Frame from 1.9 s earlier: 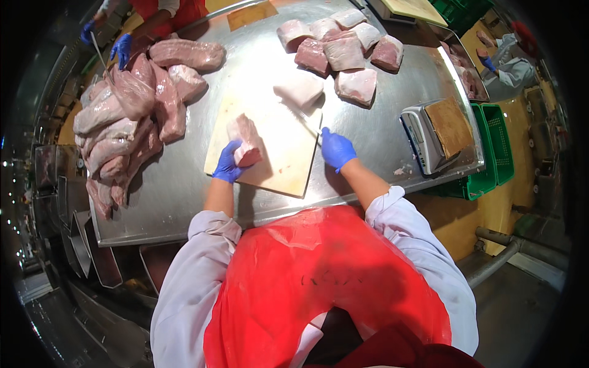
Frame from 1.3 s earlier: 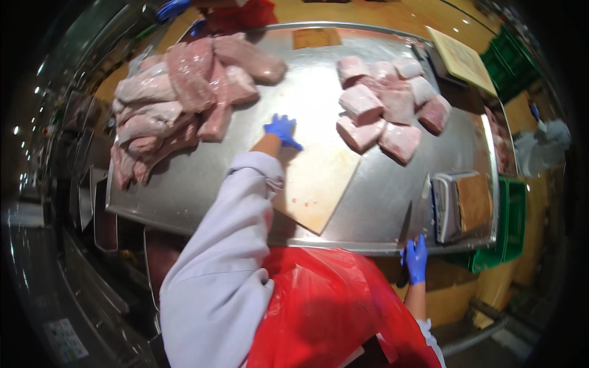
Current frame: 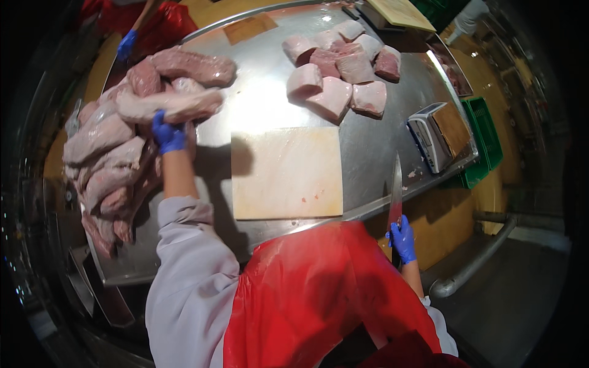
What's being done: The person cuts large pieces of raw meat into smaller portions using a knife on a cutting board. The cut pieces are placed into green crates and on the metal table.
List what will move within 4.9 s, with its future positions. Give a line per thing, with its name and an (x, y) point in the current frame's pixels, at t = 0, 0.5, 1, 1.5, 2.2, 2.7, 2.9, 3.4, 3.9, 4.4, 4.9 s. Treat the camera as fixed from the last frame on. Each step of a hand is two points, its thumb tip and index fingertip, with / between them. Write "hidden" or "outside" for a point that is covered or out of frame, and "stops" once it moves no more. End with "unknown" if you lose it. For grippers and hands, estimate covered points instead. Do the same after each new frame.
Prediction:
long butcher knife: (396, 202) (395, 188) (404, 185) (325, 172) (261, 188) (265, 186) (285, 209) (303, 189) (310, 148) (297, 156) (327, 195)
pork loin: (170, 104) (297, 153) (303, 154) (302, 156) (304, 153) (308, 156) (308, 151) (308, 151) (308, 151) (319, 144) (326, 138)
tapered pork end piece: hidden hidden hidden hidden hidden (264, 207) (248, 212) (167, 298) hidden hidden hidden
left hand: (160, 111)/(166, 100) (277, 193)/(253, 166) (302, 167)/(291, 146) (262, 208)/(242, 190) (264, 208)/(252, 192) (261, 218)/(252, 201) (249, 223)/(237, 210) (178, 306)/(163, 310) (269, 206)/(241, 185) (285, 185)/(274, 164) (264, 165)/(261, 154)
right hand: (392, 222)/(393, 220) (394, 202)/(392, 198) (402, 201)/(399, 196) (347, 195)/(343, 182) (285, 209)/(285, 204) (290, 212)/(292, 204) (301, 224)/(302, 215) (322, 210)/(317, 196) (324, 170)/(324, 160) (312, 175)/(312, 171) (361, 218)/(361, 213)

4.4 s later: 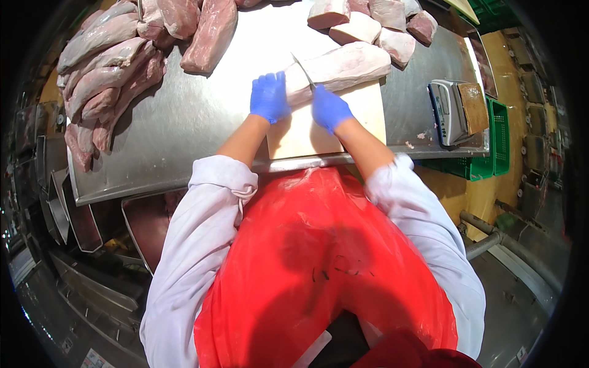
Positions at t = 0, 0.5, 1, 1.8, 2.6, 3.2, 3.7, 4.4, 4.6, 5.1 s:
long butcher knife: (306, 75) (328, 126) (408, 141) (334, 96) (393, 144) (401, 154) (387, 146) (400, 159) (417, 152) (418, 146)
pork loin: (333, 72) (342, 67) (353, 64) (327, 83) (344, 75) (358, 17) (365, 5) stops
pork portion: hidden (264, 75) (285, 11) stops
pork portion: hidden hidden hidden hidden (322, 24) (318, 15) (315, 7) stops
pork loin: (210, 37) (210, 37) (210, 37) (210, 37) (210, 37) (210, 37) (216, 20) (264, 51) (330, 62) (338, 75)
left hand: (285, 103)/(279, 79) (268, 75)/(268, 67) (341, 91)/(329, 53) (311, 119)/(293, 95) (327, 24)/(315, 26) (357, 21)/(355, 21) (226, 47)/(199, 31) (255, 69)/(274, 56) (361, 124)/(368, 110) (289, 79)/(288, 52)
right hand: (318, 97)/(319, 95) (359, 162)/(360, 156) (404, 165)/(404, 165) (357, 121)/(357, 116) (402, 171)/(402, 164) (400, 180)/(400, 180) (385, 169)/(386, 170) (397, 182)/(398, 183) (412, 173)/(412, 174) (414, 170)/(412, 167)

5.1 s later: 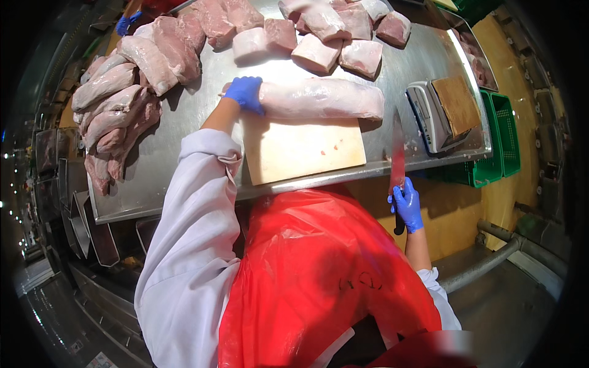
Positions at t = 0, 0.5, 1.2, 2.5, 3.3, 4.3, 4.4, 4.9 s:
long butcher knife: (398, 161) (317, 126) (269, 106) (376, 161) (314, 139) (316, 140) (320, 154) (384, 188)
pork loin: (308, 99) (300, 114) (302, 105) (329, 99) (314, 123) (323, 115) (333, 112) (337, 108)
pork portion: hidden hidden hidden hidden hidden hidden (292, 132) (305, 19)
left hand: (261, 111)/(259, 84) (247, 151)/(234, 120) (265, 149)/(259, 121) (298, 117)/(286, 87) (276, 164)/(258, 132) (284, 150)/(275, 125) (283, 142)/(270, 121) (297, 10)/(308, 19)
right hand: (394, 187)/(393, 184) (336, 158)/(337, 147) (286, 132)/(290, 128) (371, 191)/(374, 189) (339, 175)/(340, 168) (324, 159)/(327, 159) (337, 178)/(338, 176) (384, 218)/(387, 215)

